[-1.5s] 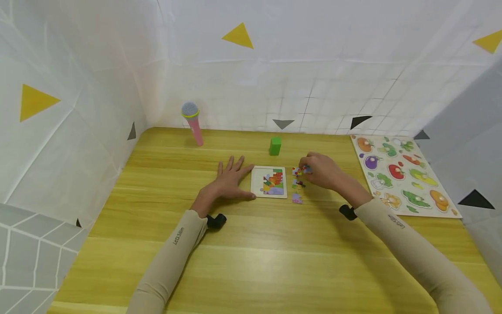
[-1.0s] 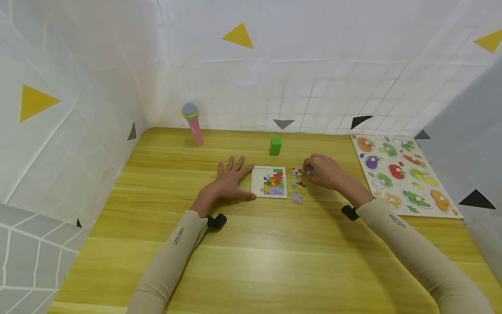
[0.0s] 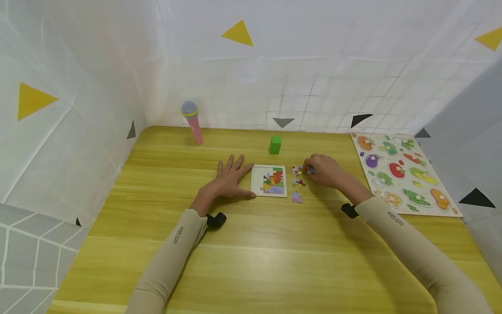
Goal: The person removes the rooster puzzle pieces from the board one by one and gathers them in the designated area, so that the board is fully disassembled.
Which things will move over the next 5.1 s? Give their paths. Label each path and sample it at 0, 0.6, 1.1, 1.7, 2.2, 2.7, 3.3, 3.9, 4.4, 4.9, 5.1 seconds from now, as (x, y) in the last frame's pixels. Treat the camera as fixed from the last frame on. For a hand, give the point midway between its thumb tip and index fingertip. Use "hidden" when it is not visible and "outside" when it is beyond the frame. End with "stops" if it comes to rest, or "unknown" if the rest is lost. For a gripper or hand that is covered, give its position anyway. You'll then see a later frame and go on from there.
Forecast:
dark green multicolored puzzle piece: (267, 180) (267, 180) (267, 180) (267, 180) (267, 180) (268, 178) (267, 178) (267, 178) (267, 178) (277, 175) (282, 175)
right hand: (312, 173) (308, 168) (296, 167) (283, 171) (275, 174) (271, 179) (269, 182) (270, 182) (269, 181) (278, 180) (284, 178)

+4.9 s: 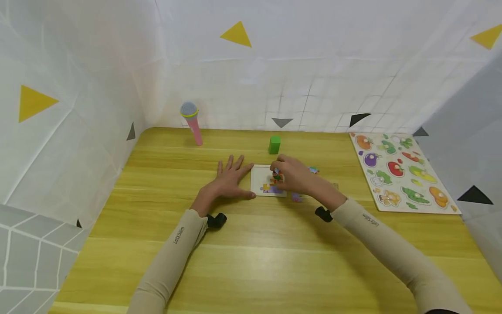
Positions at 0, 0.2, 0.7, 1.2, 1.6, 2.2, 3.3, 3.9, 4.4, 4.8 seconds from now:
dark green multicolored puzzle piece: (277, 174) (282, 175) (293, 176) (299, 178) (306, 180) (311, 181) stops
right hand: (278, 179) (284, 178) (294, 179) (300, 182) (307, 183) (314, 184) (314, 185) (304, 184) (295, 184) (289, 184)

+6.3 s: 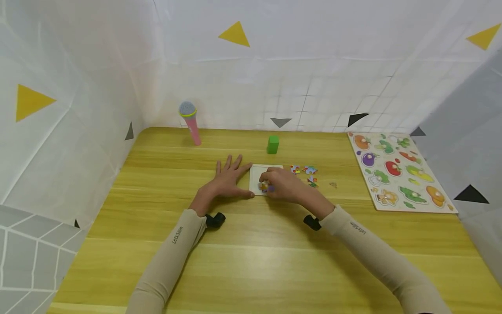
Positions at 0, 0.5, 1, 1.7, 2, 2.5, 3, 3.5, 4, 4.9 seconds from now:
yellow and purple puzzle piece: (266, 188) (266, 187) (266, 187) (265, 186) (266, 187) (276, 189) (288, 190) (299, 193) (308, 195) (316, 197)
right hand: (269, 187) (268, 188) (268, 190) (268, 190) (268, 191) (277, 194) (289, 196) (300, 198) (309, 199) (317, 200)

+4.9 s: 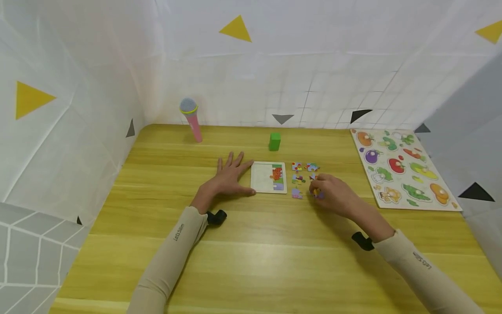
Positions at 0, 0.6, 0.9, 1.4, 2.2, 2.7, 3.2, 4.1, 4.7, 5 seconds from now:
right hand: (319, 197) (315, 193) (309, 187) (298, 180) (284, 176) (279, 173) (276, 175) (277, 173) stops

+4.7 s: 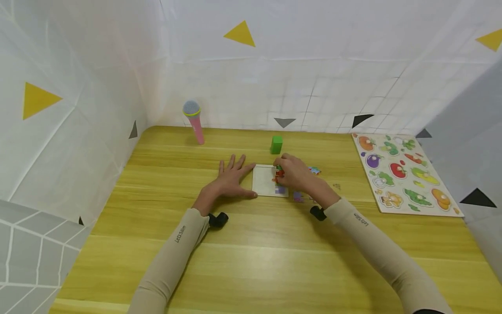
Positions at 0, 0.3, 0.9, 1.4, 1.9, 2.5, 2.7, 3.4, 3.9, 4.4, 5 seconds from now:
green and red puzzle piece: (279, 170) (280, 170) (280, 170) (280, 170) (285, 168) (299, 167) (305, 166) (325, 167) (330, 169) stops
right hand: (279, 173) (280, 173) (281, 173) (281, 173) (287, 171) (300, 172) (305, 171) (325, 172) (331, 172) stops

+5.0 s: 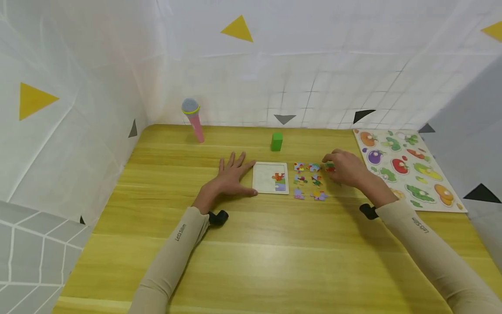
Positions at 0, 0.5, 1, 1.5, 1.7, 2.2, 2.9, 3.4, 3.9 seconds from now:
right hand: (332, 169) (321, 168) (310, 168) (299, 170) (296, 171) (289, 174) (282, 177) stops

